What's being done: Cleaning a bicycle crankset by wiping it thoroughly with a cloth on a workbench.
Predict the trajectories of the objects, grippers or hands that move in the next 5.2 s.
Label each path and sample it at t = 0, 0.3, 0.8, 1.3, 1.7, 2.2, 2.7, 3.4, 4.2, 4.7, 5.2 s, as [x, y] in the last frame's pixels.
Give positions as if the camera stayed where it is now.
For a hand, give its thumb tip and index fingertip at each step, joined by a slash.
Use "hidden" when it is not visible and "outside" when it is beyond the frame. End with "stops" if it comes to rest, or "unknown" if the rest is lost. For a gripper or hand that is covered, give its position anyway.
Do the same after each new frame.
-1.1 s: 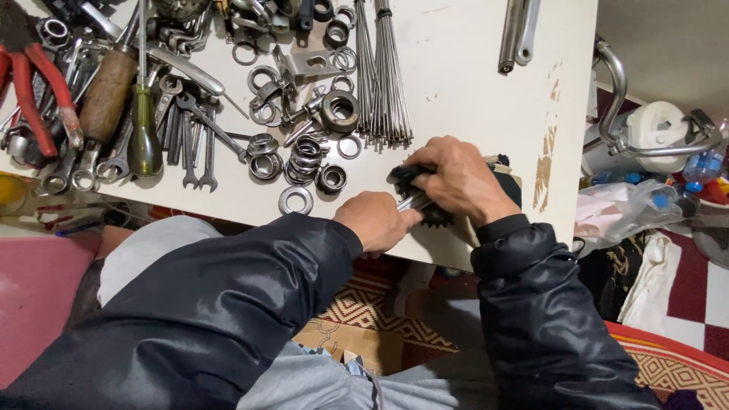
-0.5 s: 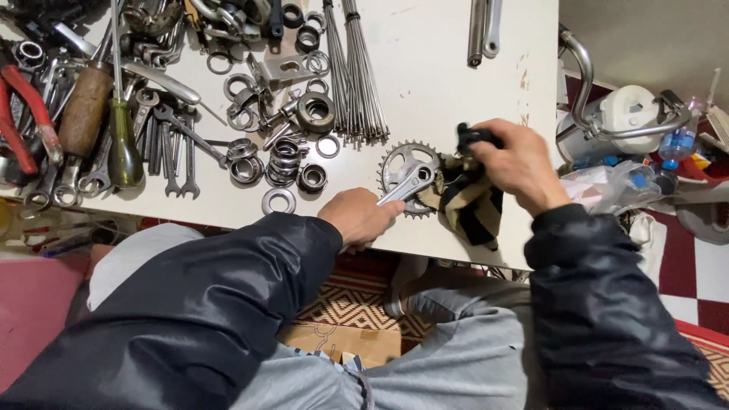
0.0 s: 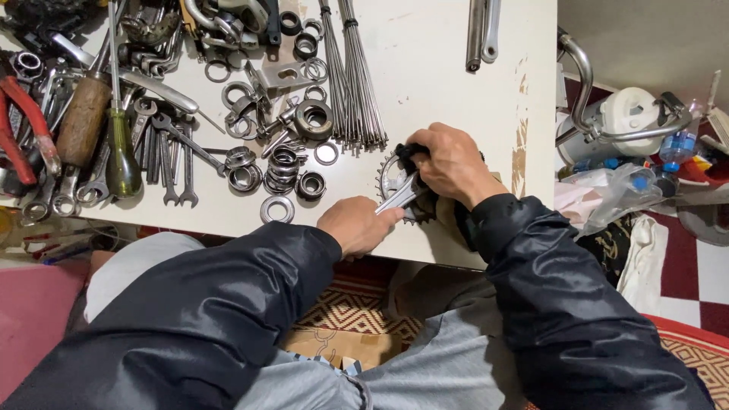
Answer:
black and beige cloth: [447, 199] [467, 212] [498, 211] [469, 220] [466, 222] [465, 226] [464, 222] [460, 225] [458, 221] [461, 225] [462, 227]
left hand: [400, 211]/[373, 223] [397, 210]/[373, 221] [396, 198]/[374, 223] [398, 196]/[375, 214] stops
right hand: [425, 155]/[412, 144] [461, 170]/[450, 160] [534, 161]/[529, 146] [451, 203]/[447, 190] [459, 200]/[454, 188] [457, 200]/[450, 191] [455, 196]/[450, 187] [449, 195]/[445, 188] [446, 182]/[439, 172] [453, 201]/[443, 191] [451, 200]/[446, 189]

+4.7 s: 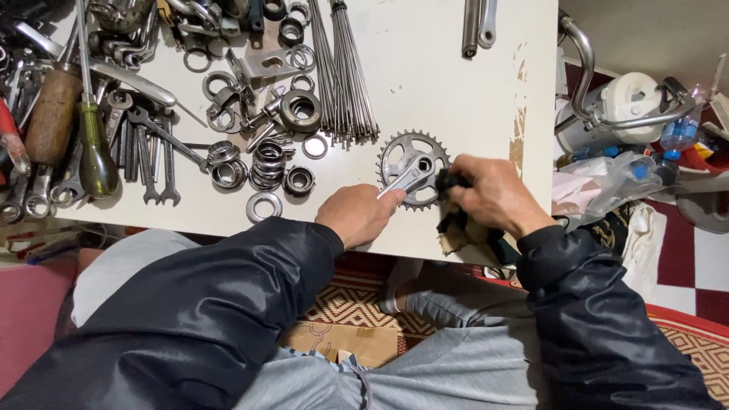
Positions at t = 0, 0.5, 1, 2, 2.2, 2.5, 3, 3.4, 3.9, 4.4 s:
silver bicycle crankset: [410, 173] [410, 172] [411, 172] [403, 167] [397, 168] [395, 165] [397, 169] stops
left hand: [399, 188]/[374, 201] [399, 188]/[374, 202] [400, 187]/[375, 201] [394, 183]/[365, 204] [384, 186]/[354, 213] [378, 182]/[354, 214] stops
right hand: [455, 191]/[444, 180] [453, 190]/[447, 178] [456, 188]/[452, 175] [449, 179]/[444, 164] [449, 182]/[442, 165] [450, 180]/[440, 167] [450, 174]/[439, 164] [451, 157]/[440, 144] [447, 161]/[442, 151] [445, 165]/[439, 153]

